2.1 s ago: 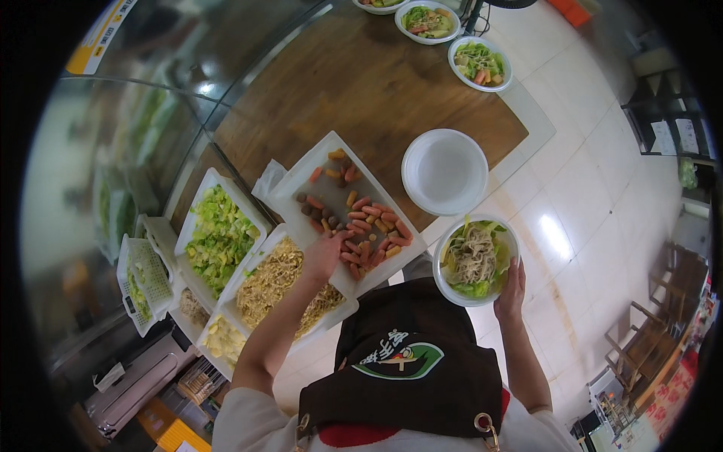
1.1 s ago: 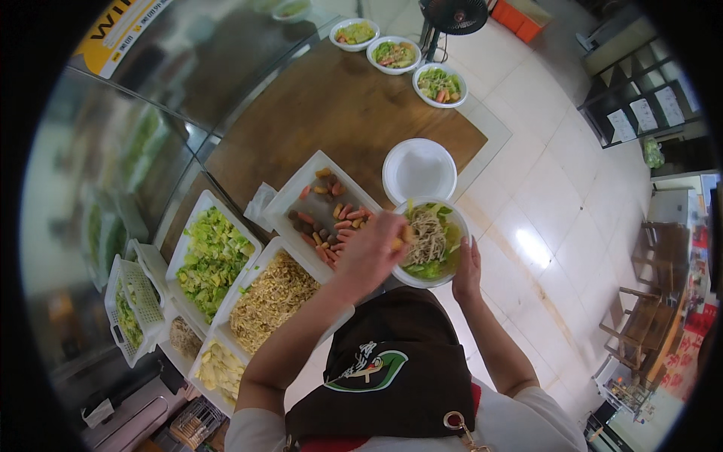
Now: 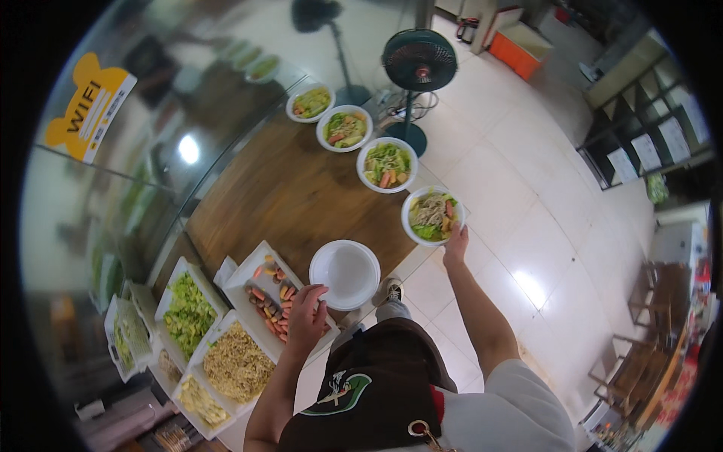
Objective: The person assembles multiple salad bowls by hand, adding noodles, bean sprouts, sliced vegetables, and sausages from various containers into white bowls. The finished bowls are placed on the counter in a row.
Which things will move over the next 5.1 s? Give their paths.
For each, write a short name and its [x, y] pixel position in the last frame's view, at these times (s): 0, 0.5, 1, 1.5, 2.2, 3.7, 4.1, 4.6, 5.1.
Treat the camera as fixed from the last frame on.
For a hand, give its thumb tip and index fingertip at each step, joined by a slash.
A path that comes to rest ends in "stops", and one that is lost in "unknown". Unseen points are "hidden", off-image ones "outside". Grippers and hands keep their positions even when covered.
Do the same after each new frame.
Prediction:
white bowl: [345, 273] [344, 274] [333, 273] [377, 260] [372, 269] [247, 364] [254, 357] [239, 365] [227, 373]
handful of bean sprouts: hidden hidden hidden hidden hidden [219, 379] [213, 385] [253, 361] [241, 371]
left hand: [324, 304]/[326, 290] [330, 291]/[313, 278] [305, 331]/[293, 327] [300, 326]/[292, 316] [270, 325]/[268, 321] [229, 377]/[221, 370] [220, 384]/[212, 378] [220, 382]/[211, 373] [222, 392]/[208, 382]
right hand: [458, 222]/[452, 217] [383, 280]/[389, 257] [366, 249]/[362, 230] [411, 246]/[411, 232] [407, 249]/[403, 236] [260, 338]/[259, 332] [265, 328]/[264, 325] [247, 339]/[246, 333] [236, 356]/[237, 348]

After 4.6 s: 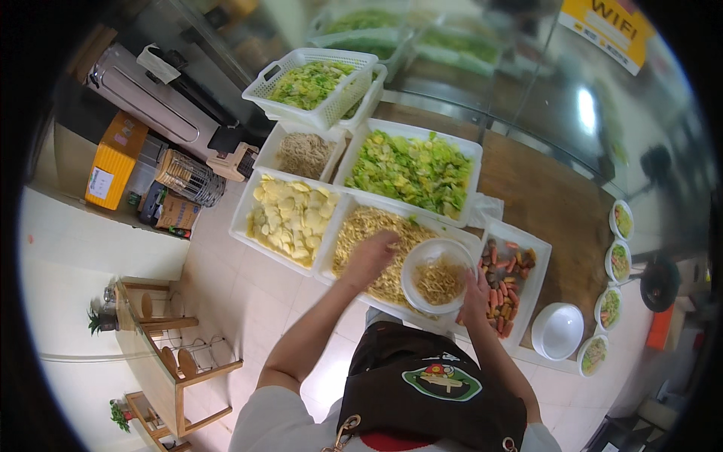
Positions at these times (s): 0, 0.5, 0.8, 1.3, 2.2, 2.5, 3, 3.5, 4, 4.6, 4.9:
white bowl: [437, 276] [409, 261] [391, 252] [358, 241] [370, 246] [371, 244] [400, 263] [394, 248] [420, 263] [409, 221] [408, 225]
handful of bean sprouts: [436, 282] [404, 267] [386, 258] hidden hidden hidden hidden hidden hidden hidden hidden
handful of potato slices: hidden [314, 214] [303, 208] [353, 225] [367, 257] hidden hidden hidden hidden hidden hidden
few potato slices: hidden hidden hidden hidden [323, 198] [368, 226] [400, 265] [392, 251] [418, 264] hidden hidden
handful of chopped lettuce: hidden hidden hidden hidden hidden hidden hidden hidden [392, 181] [417, 208] [413, 224]
left hand: [393, 256]/[398, 239] [324, 235]/[329, 214] [307, 214]/[308, 206] [343, 230]/[350, 211] [322, 207]/[326, 197] [364, 227]/[370, 217] [304, 221]/[307, 212] [387, 193]/[388, 177] [394, 197]/[400, 182] [410, 219]/[421, 202] [393, 219]/[403, 203]
right hand: [469, 271]/[466, 264] [436, 263]/[437, 257] [419, 253]/[421, 247] [384, 236]/[385, 230] [396, 246]/[398, 239] [398, 242]/[397, 236] [429, 265]/[430, 258] [423, 250]/[424, 245] [451, 269]/[449, 263] [439, 223]/[436, 218] [437, 228]/[435, 223]

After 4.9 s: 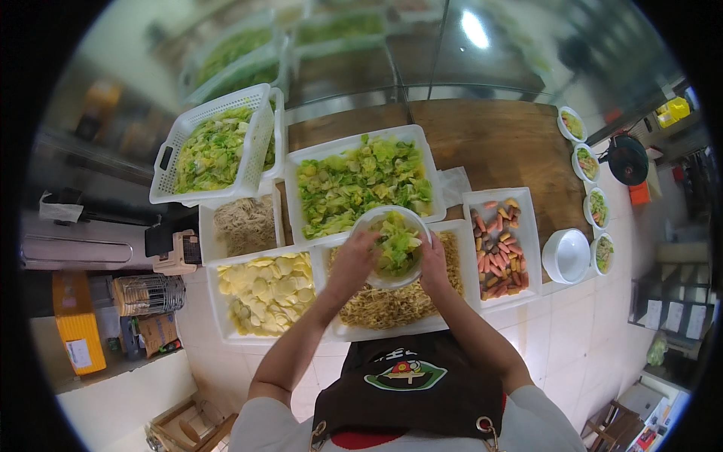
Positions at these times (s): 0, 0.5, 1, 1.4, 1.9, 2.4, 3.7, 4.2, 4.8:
white bowl: [392, 246] [391, 249] [395, 260] [373, 264] [329, 268] [372, 277] [353, 279] [359, 271] [450, 283]
handful of chopped lettuce: [396, 243] [393, 250] [395, 260] [373, 264] [342, 271] [384, 280] [364, 284] [371, 275] [466, 282]
handful of pale noodles: hidden hidden [245, 220] [201, 225] [309, 261] [364, 271] [341, 274] hidden hidden
handful of pale noodles: hidden hidden hidden hidden hidden [258, 222] [205, 222] [338, 274] [441, 270]
left hand: [379, 254]/[380, 232] [271, 227]/[270, 215] [256, 224]/[255, 218] [200, 218]/[201, 212] [305, 257]/[303, 241] [267, 227]/[264, 220] [200, 223]/[206, 210] [327, 284]/[342, 269] [447, 326]/[463, 316]
right hand: [423, 235]/[416, 229] [422, 241]/[419, 234] [420, 257]/[428, 244] [404, 254]/[403, 245] [358, 252]/[350, 245] [405, 267]/[402, 259] [385, 270]/[383, 259] [393, 262]/[390, 251] [488, 285]/[480, 273]

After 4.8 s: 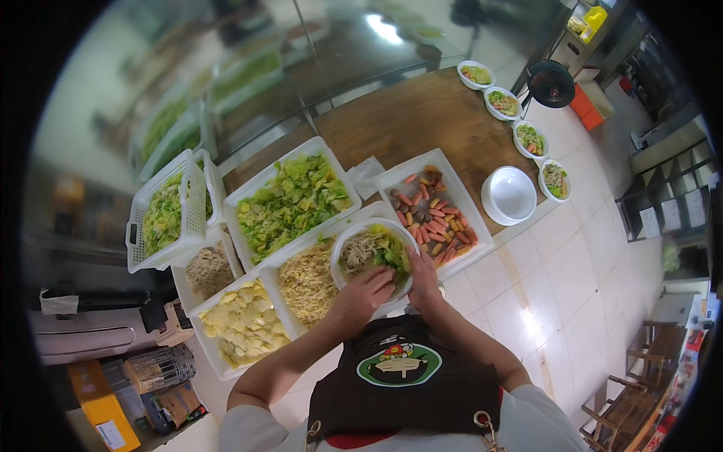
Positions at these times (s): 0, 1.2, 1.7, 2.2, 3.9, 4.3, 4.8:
white bowl: [374, 260] [425, 210] [445, 186] [506, 136] [537, 140] stops
handful of chopped lettuce: [390, 254] [421, 229] [445, 220] [492, 175] [530, 171] [527, 168] [529, 174]
handful of pale noodles: [360, 251] [392, 218] [418, 211] [468, 169] [508, 165] [505, 163] [507, 170]
handful of small sausages: hidden hidden hidden hidden [421, 256] [418, 251] [402, 226]
left hand: [380, 300]/[393, 286] [410, 248]/[413, 234] [375, 207]/[377, 200] [418, 241]/[412, 237] [428, 262]/[420, 255] [424, 254]/[418, 249] [407, 229]/[402, 226]
right hand: [411, 250]/[403, 242] [441, 217]/[433, 212] [464, 204]/[459, 203] [510, 160]/[499, 162] [545, 163]/[536, 162] stops

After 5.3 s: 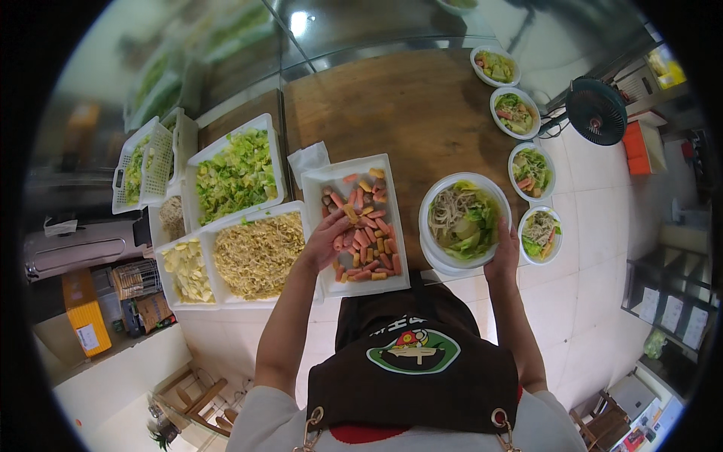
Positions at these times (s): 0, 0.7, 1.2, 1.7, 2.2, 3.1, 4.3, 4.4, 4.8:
white bowl: [465, 219] [464, 228] [459, 214] [468, 140] [447, 74] [445, 61] stops
white bowl: [451, 254] [451, 254] [451, 254] [451, 254] [451, 254] [454, 240] [237, 265] [242, 264] [263, 262]
handful of chopped lettuce: [479, 225] [476, 236] [466, 218] hidden hidden hidden hidden hidden hidden
handful of small sausages: [347, 215] [357, 188] [451, 227] [461, 147] [440, 80] hidden hidden hidden hidden
handful of bean sprouts: hidden hidden hidden hidden hidden hidden [235, 268] [257, 263] [279, 263]
left hand: [347, 215]/[356, 216] [367, 192]/[364, 188] [426, 213]/[430, 193] [357, 276]/[359, 262] [327, 312]/[323, 298] [344, 260]/[341, 252] [231, 274]/[229, 259] [227, 272]/[226, 262] [224, 273]/[218, 259]
right hand: [506, 220]/[496, 208] [502, 230]/[495, 220] [491, 215]/[483, 206] [487, 149]/[485, 148] [457, 89]/[454, 91] [479, 222]/[472, 200] [262, 248]/[262, 237] [266, 247]/[266, 236] [288, 245]/[292, 237]

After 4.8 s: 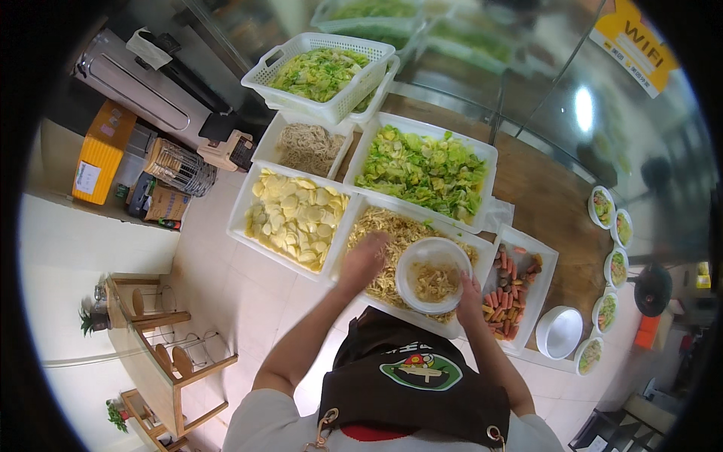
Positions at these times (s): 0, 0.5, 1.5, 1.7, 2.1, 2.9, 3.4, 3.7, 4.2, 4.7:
white bowl: [434, 275] [424, 269] [364, 241] [368, 258] [364, 248] [358, 241] [376, 256] [390, 258] [376, 237] [374, 228]
handful of potato slices: hidden [312, 213] [363, 245] [367, 264] [364, 253] hidden hidden hidden hidden hidden
few potato slices: hidden hidden hidden [289, 201] [283, 202] [349, 242] [373, 263] [387, 267] [372, 245] hidden
handful of pale noodles: hidden hidden hidden hidden hidden hidden [335, 146] [324, 147] [277, 119] [364, 220]
left hand: [377, 256]/[383, 239] [325, 230]/[322, 208] [307, 210]/[310, 193] [297, 215]/[296, 198] [286, 207]/[288, 196] [341, 245]/[354, 228] [334, 167]/[336, 156] [320, 156]/[322, 153] [279, 119]/[282, 114] [356, 212]/[372, 201]
right hand: [463, 274]/[459, 266] [455, 270]/[451, 264] [392, 248]/[394, 240] [396, 264]/[399, 258] [393, 254]/[394, 248] [386, 249]/[386, 242] [405, 266]/[404, 259] [419, 269]/[417, 262] [405, 245]/[406, 237] [404, 234]/[403, 224]

